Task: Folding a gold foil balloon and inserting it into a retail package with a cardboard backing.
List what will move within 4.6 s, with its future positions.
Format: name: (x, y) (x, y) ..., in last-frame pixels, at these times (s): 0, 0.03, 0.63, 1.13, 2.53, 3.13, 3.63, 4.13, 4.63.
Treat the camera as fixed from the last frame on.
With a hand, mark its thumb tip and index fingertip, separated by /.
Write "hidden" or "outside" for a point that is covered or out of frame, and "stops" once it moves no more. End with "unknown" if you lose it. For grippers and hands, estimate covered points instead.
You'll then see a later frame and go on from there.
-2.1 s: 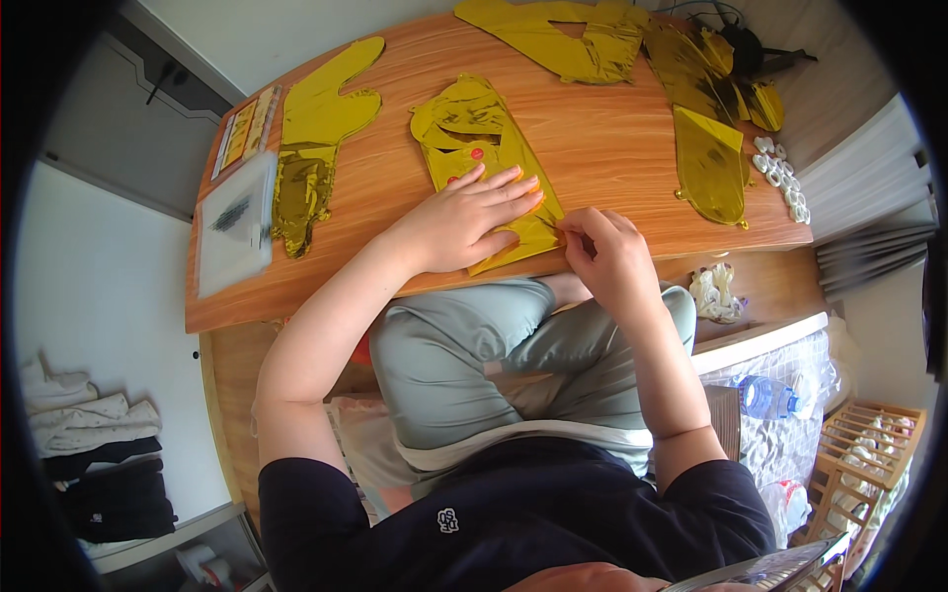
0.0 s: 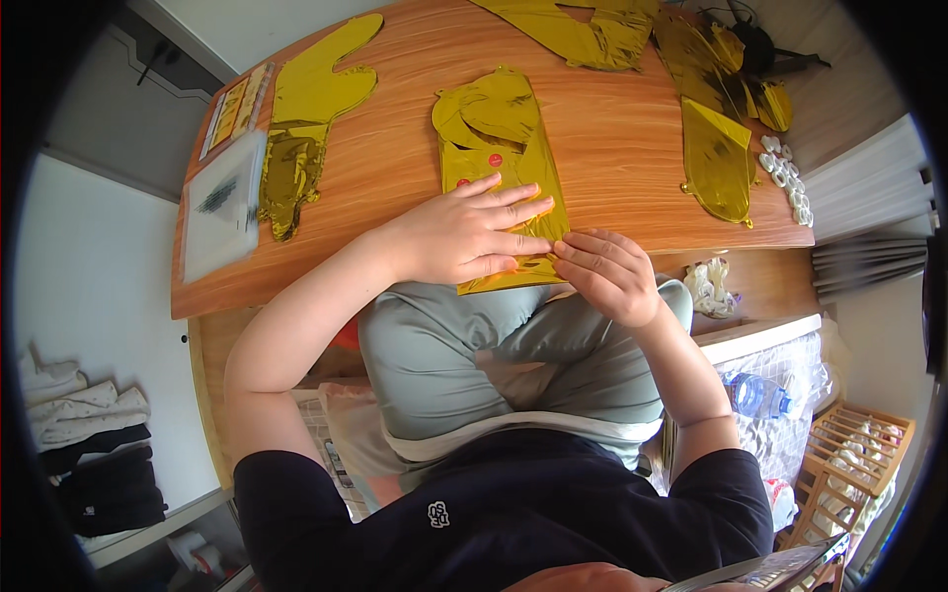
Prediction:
gold foil balloon with red stickers: (499, 181) (499, 180) (500, 182) (503, 192) (505, 199) (505, 193) (506, 161) (507, 152) (507, 147)
left hand: (510, 268)/(548, 248) (510, 268)/(548, 245) (477, 318)/(519, 201) (479, 281)/(526, 253) (471, 289)/(533, 268) (483, 288)/(532, 247) (470, 228)/(475, 188) (467, 193)/(456, 179) (468, 187)/(462, 162)
right hand: (571, 276)/(566, 260) (571, 276)/(566, 260) (570, 273)/(567, 267) (567, 292)/(559, 283) (564, 257)/(543, 225) (563, 255)/(547, 230) (553, 212)/(566, 206) (537, 163)/(562, 188) (533, 151)/(560, 177)

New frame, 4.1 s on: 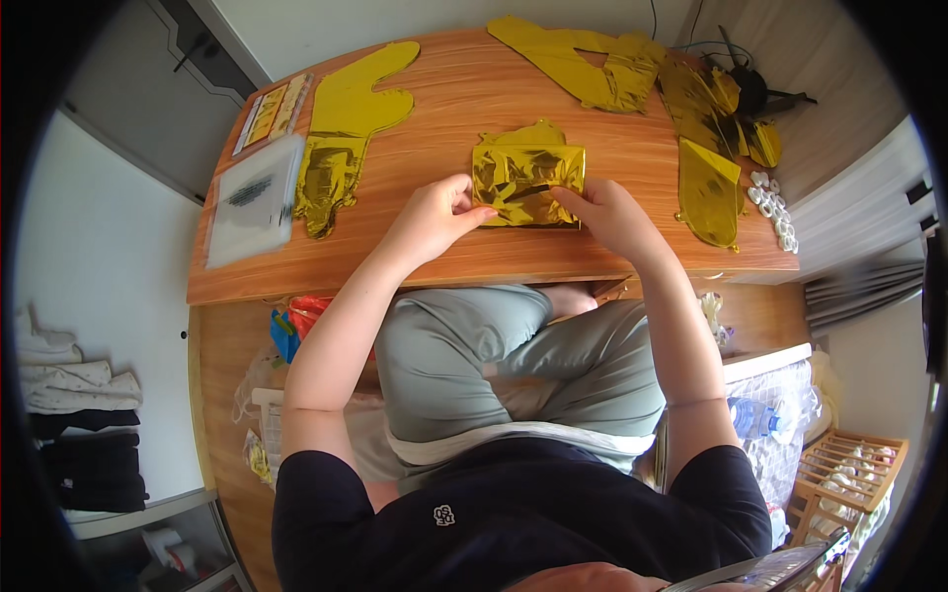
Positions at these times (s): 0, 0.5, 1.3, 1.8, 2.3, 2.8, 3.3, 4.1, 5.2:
left hand: (490, 212)/(480, 200) (492, 207)/(487, 186) (483, 205)/(471, 168) (525, 273)/(508, 212) (534, 285)/(516, 212) (533, 285)/(518, 214) (535, 283)/(517, 210) (525, 195)/(529, 150) (525, 219)/(529, 161)
right hand: (554, 190)/(573, 214) (550, 180)/(571, 205) (550, 179)/(571, 199) (548, 181)/(571, 195) (572, 215)/(591, 183) (578, 224)/(597, 196) (522, 188)/(538, 138) (539, 170)/(543, 141) (583, 259)/(573, 223)

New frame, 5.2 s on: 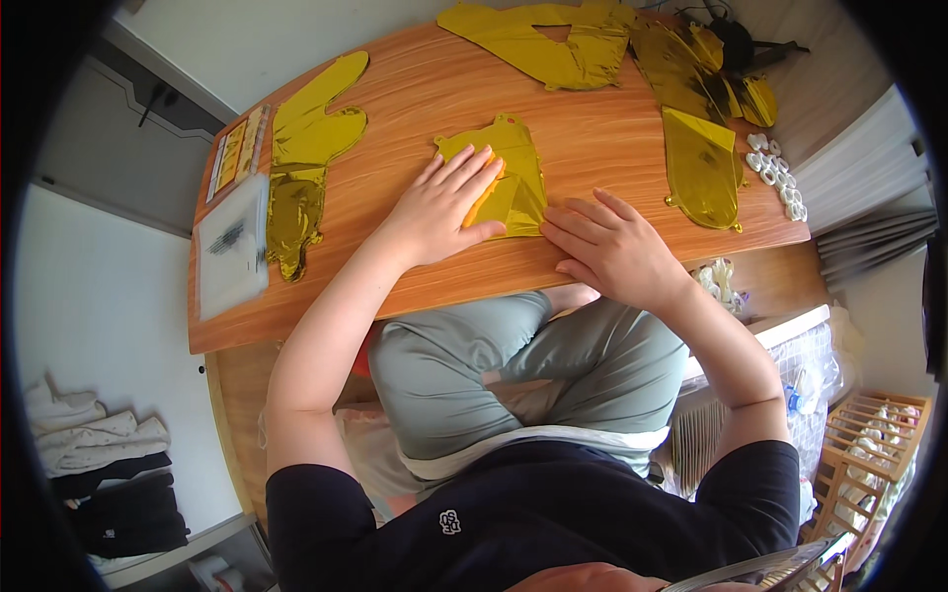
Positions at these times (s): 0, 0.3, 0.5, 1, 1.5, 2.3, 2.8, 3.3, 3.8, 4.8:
gold foil balloon with red stickers: (496, 179) (491, 177) (496, 173) (488, 180) (487, 180) (490, 197) (496, 258) (474, 267) (486, 237) (491, 241)
left hand: (499, 225)/(494, 161) (498, 229)/(493, 162) (503, 225)/(497, 158) (460, 221)/(458, 153) (461, 239)/(455, 156) (444, 259)/(423, 152) (446, 299)/(487, 261) (438, 291)/(445, 229) (471, 206)/(474, 153) (478, 217)/(486, 168)
right hand: (565, 263)/(549, 225) (538, 225)/(531, 204) (493, 171)/(503, 141) (484, 181)/(508, 137) (461, 209)/(470, 151) (470, 219)/(470, 155) (582, 218)/(557, 166) (546, 270)/(538, 243) (509, 206)/(515, 191) (501, 186)/(506, 167)

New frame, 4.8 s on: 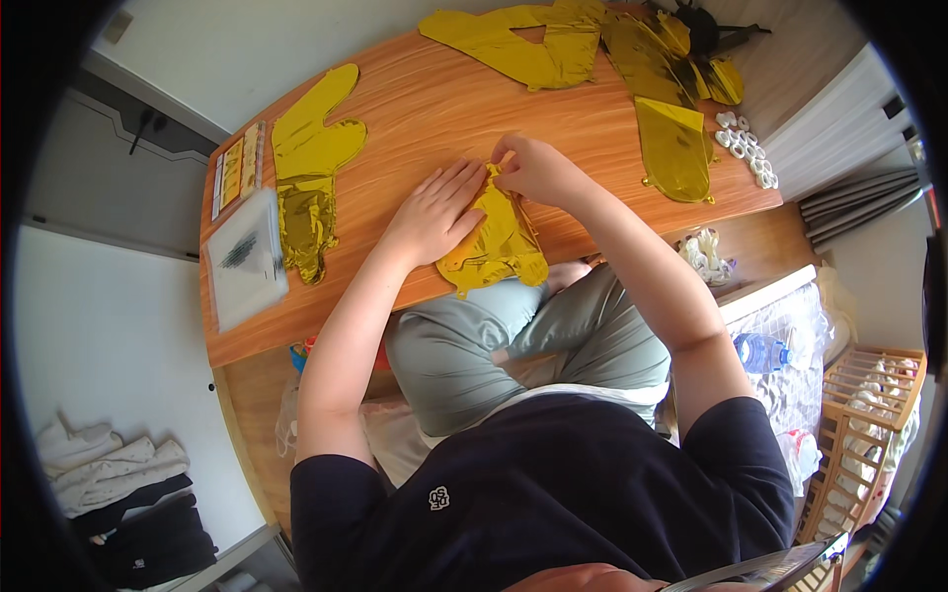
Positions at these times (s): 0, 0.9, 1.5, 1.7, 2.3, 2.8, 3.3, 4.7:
left hand: (477, 212)/(480, 167) (469, 207)/(471, 160) (488, 198)/(495, 165) (488, 201)/(496, 164) (485, 207)/(492, 160) (486, 205)/(497, 165) (495, 209)/(502, 169) (502, 218)/(504, 163)
right hand: (495, 183)/(497, 165) (513, 196)/(501, 188) (517, 197)/(502, 188) (518, 204)/(502, 193) (519, 205)/(503, 193) (518, 206)/(504, 197) (523, 210)/(507, 197) (535, 217)/(520, 210)

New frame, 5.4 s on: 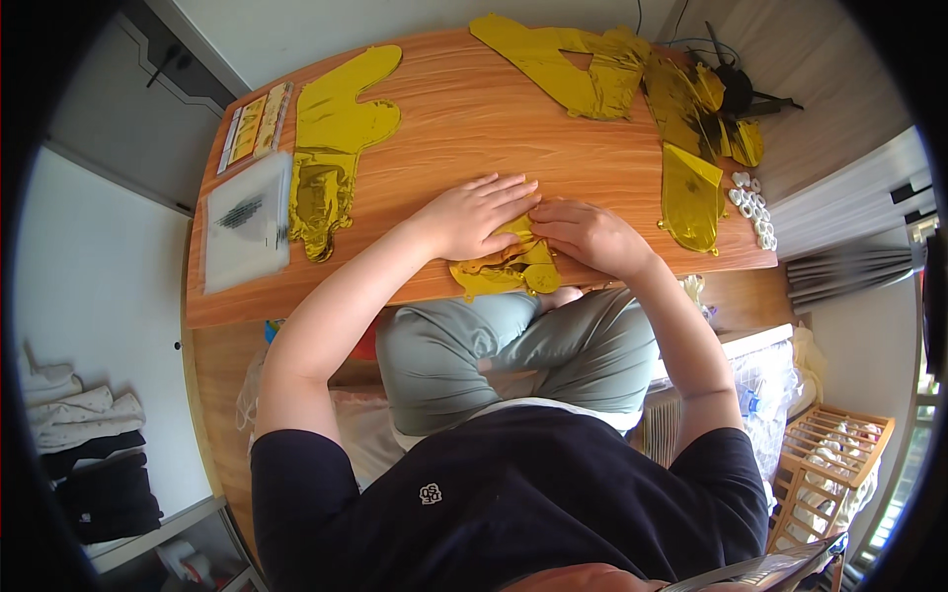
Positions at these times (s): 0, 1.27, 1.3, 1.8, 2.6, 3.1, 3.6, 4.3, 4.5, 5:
left hand: (514, 239)/(536, 196) (513, 231)/(532, 178) (512, 229)/(533, 175) (497, 241)/(512, 207) (503, 244)/(501, 209) (511, 238)/(534, 195) (509, 236)/(535, 199) (510, 229)/(520, 192) (508, 229)/(516, 189) (458, 280)/(474, 260)
right hand: (553, 241)/(538, 228) (525, 224)/(528, 211) (525, 224)/(529, 211) (527, 220)/(529, 207) (527, 264)/(528, 210) (522, 261)/(527, 210) (548, 287)/(530, 263) (530, 226)/(527, 218) (524, 223)/(522, 215) (521, 221)/(519, 214)

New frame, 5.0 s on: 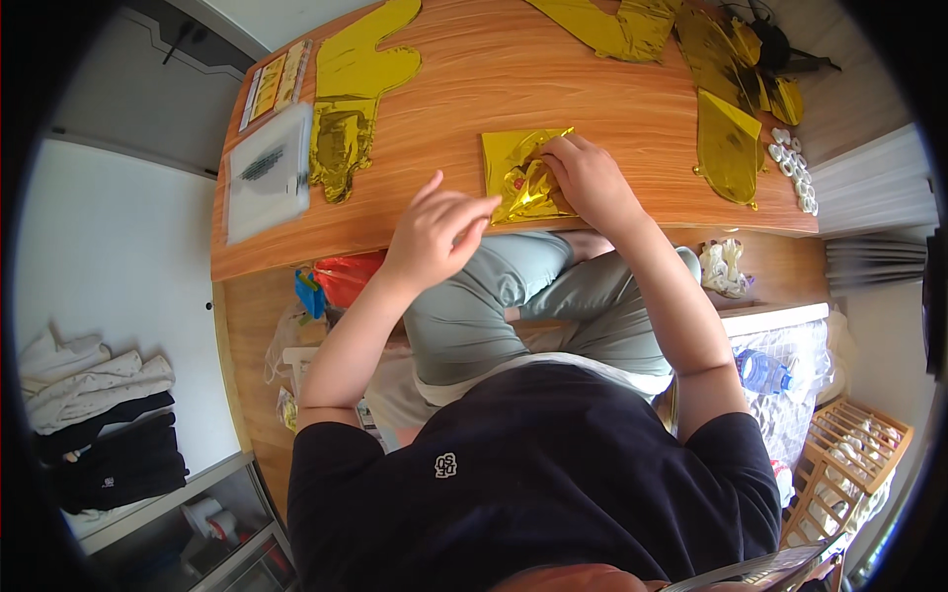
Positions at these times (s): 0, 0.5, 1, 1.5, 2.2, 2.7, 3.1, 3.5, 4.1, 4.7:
gold foil balloon with red stickers: (529, 176) (530, 175) (533, 174) (534, 173) (532, 174) (533, 174) (533, 173) (534, 173) (543, 191) (543, 196)
left hand: (482, 218)/(498, 197) (487, 240)/(491, 221) (561, 245)/(539, 182) (554, 236)/(538, 182) (483, 238)/(495, 218) (496, 246)/(492, 217) (546, 247)/(546, 169) (536, 237)/(539, 170) (450, 153)/(449, 106) (311, 74)/(296, 78)
right hand: (549, 159)/(547, 153) (550, 154)/(553, 150) (550, 154)/(548, 142) (565, 222)/(553, 179) (563, 233)/(551, 180) (564, 232)/(553, 181) (567, 233)/(551, 178) (569, 235)/(552, 181) (582, 231)/(562, 205) (584, 239)/(565, 207)

